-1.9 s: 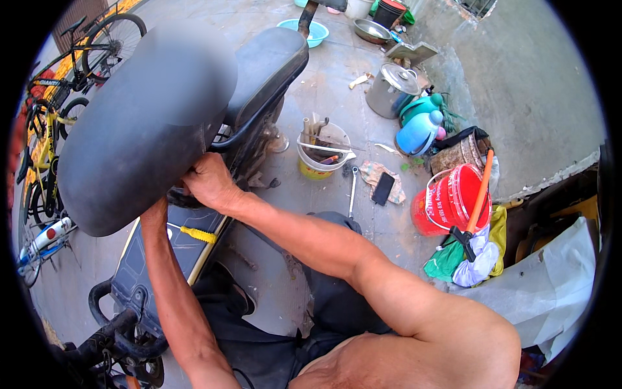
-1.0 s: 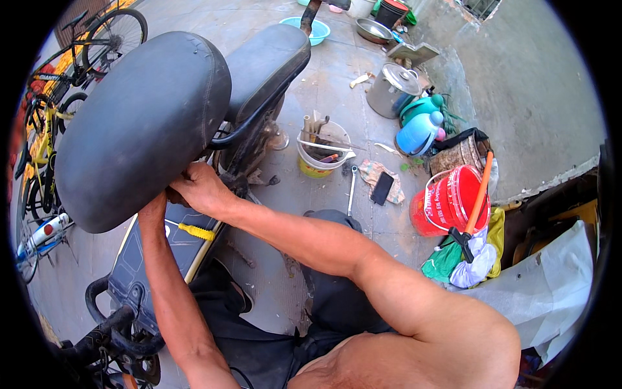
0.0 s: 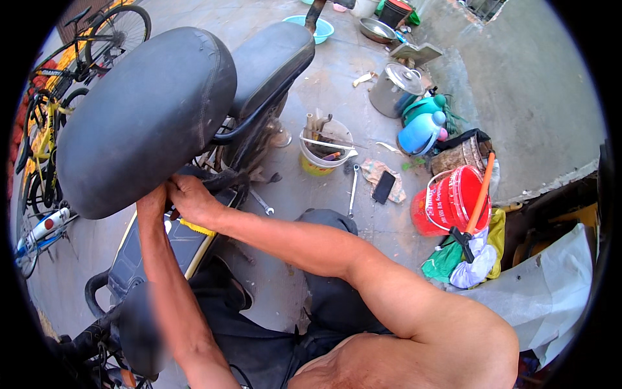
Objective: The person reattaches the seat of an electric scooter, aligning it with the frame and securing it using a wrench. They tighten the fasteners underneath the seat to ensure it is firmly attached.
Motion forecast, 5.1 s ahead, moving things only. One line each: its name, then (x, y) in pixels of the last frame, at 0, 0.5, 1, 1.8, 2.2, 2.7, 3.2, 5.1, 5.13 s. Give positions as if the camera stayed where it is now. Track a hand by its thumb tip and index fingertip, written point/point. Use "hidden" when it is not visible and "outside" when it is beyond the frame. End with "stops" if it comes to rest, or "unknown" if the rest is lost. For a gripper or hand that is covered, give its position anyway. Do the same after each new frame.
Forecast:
black padded scooter saddle: (145, 122) (152, 116) (151, 122) (153, 127) (153, 128) (152, 130) (150, 134) (155, 125) (155, 125)
left hand: (161, 161)/(158, 158) (159, 159)/(155, 154) (153, 158)/(142, 145) (157, 163)/(144, 149) (157, 164)/(145, 151) (154, 160)/(135, 145) (152, 158)/(127, 140) unknown
right hand: (165, 182)/(158, 187) (172, 177)/(171, 190) (183, 171)/(187, 184) (177, 169)/(183, 186) (164, 176)/(164, 193) (185, 170)/(189, 187) (199, 166)/(203, 172) (217, 136)/(219, 141) (217, 135)/(219, 141)

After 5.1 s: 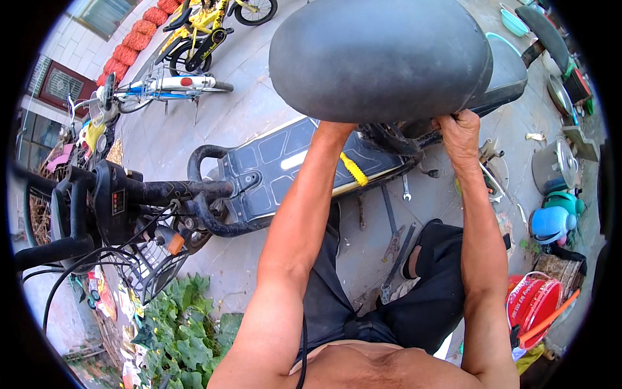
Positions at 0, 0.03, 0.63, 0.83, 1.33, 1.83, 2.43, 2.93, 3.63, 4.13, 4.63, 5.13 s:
black padded scooter saddle: (379, 58) (379, 59) (379, 59) (380, 60) (381, 61) (371, 60) (375, 53) (364, 54) (360, 52) (362, 53) stops
small metal wrench: hidden hidden hidden hidden hidden hidden hidden (436, 110) (445, 111) (462, 104) (448, 112) (438, 114)
right hand: (434, 107)/(432, 113) (434, 107)/(432, 113) (433, 109)/(431, 112) (430, 110)/(429, 111) (431, 110)/(431, 112) (425, 107)/(427, 98) (418, 105)/(421, 99) (427, 113)/(426, 105) (432, 111)/(428, 101) (448, 104)/(443, 92) (434, 109)/(431, 100) (429, 110)/(426, 103)

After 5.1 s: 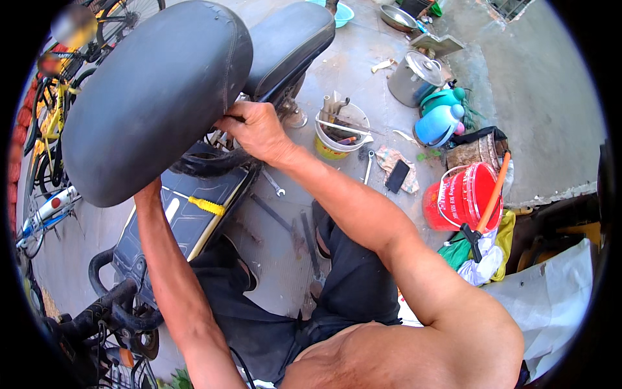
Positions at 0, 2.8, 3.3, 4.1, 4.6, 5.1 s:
black padded scooter saddle: (156, 101) (161, 116) stops
small metal wrench: (233, 118) hidden hidden (245, 110) stops
left hand: (154, 143)/(127, 128) (164, 136)/(138, 116) (170, 135)/(137, 115) (163, 137)/(138, 118) stops
right hand: (221, 122)/(218, 115) (205, 151)/(203, 163) (224, 136)/(220, 132) (231, 121)/(227, 115) stops

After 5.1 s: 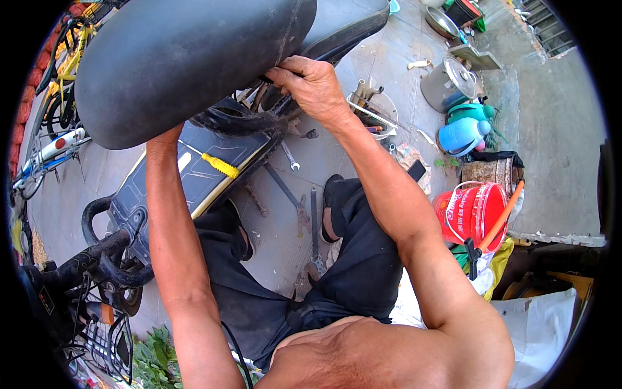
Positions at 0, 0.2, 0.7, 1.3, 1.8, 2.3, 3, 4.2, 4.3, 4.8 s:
small metal wrench: (288, 71) (286, 73) (280, 73) (269, 77) (266, 78) (246, 90) (240, 96) (296, 61) stops
right hand: (269, 75)/(265, 68) (264, 76)/(260, 69) (256, 78)/(253, 76) (250, 79)/(247, 74) (247, 80)/(245, 75) (227, 91)/(227, 100) (230, 107)/(230, 118) (270, 69)/(269, 58) stops

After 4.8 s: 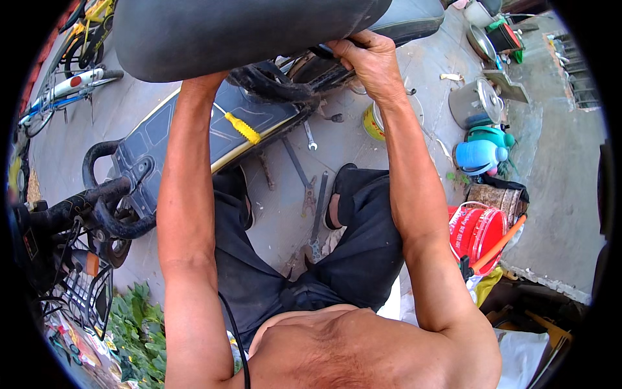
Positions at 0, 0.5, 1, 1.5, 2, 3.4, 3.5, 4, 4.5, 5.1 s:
black padded scooter saddle: (247, 20) (247, 20) (251, 17) (254, 3) (253, 5) (244, 5) (242, 5) (239, 4) outside (254, 3)
small metal wrench: (355, 43) (350, 44) (357, 43) (357, 43) (358, 42) (334, 46) (340, 41) (331, 48) hidden hidden
left hand: (233, 43)/(204, 15) (248, 42)/(216, 8) (240, 36)/(216, 6) (252, 37)/(235, 3) (248, 37)/(228, 5) (230, 49)/(210, 22) (227, 49)/(205, 20) (222, 47)/(200, 20) (221, 40)/(201, 14) (232, 36)/(215, 11)
right hand: (329, 43)/(326, 33) (323, 47)/(320, 35) (333, 46)/(329, 34) (335, 44)/(329, 40) (333, 43)/(329, 33) (324, 40)/(315, 41) (326, 38)/(318, 41) (316, 43)/(311, 45) (321, 44)/(322, 36) (325, 41)/(326, 35)

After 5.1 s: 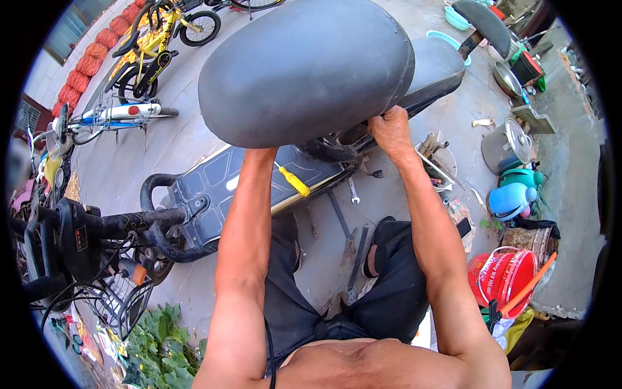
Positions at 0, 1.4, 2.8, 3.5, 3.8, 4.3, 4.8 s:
black padded scooter saddle: (306, 75) (302, 82) (304, 85) hidden hidden hidden (300, 86)
right hand: (365, 109)/(366, 103) (341, 121)/(341, 126) (354, 135)/(353, 144) (355, 127)/(356, 125) (357, 129)/(360, 130) (359, 126)/(359, 123) (358, 123)/(357, 118)

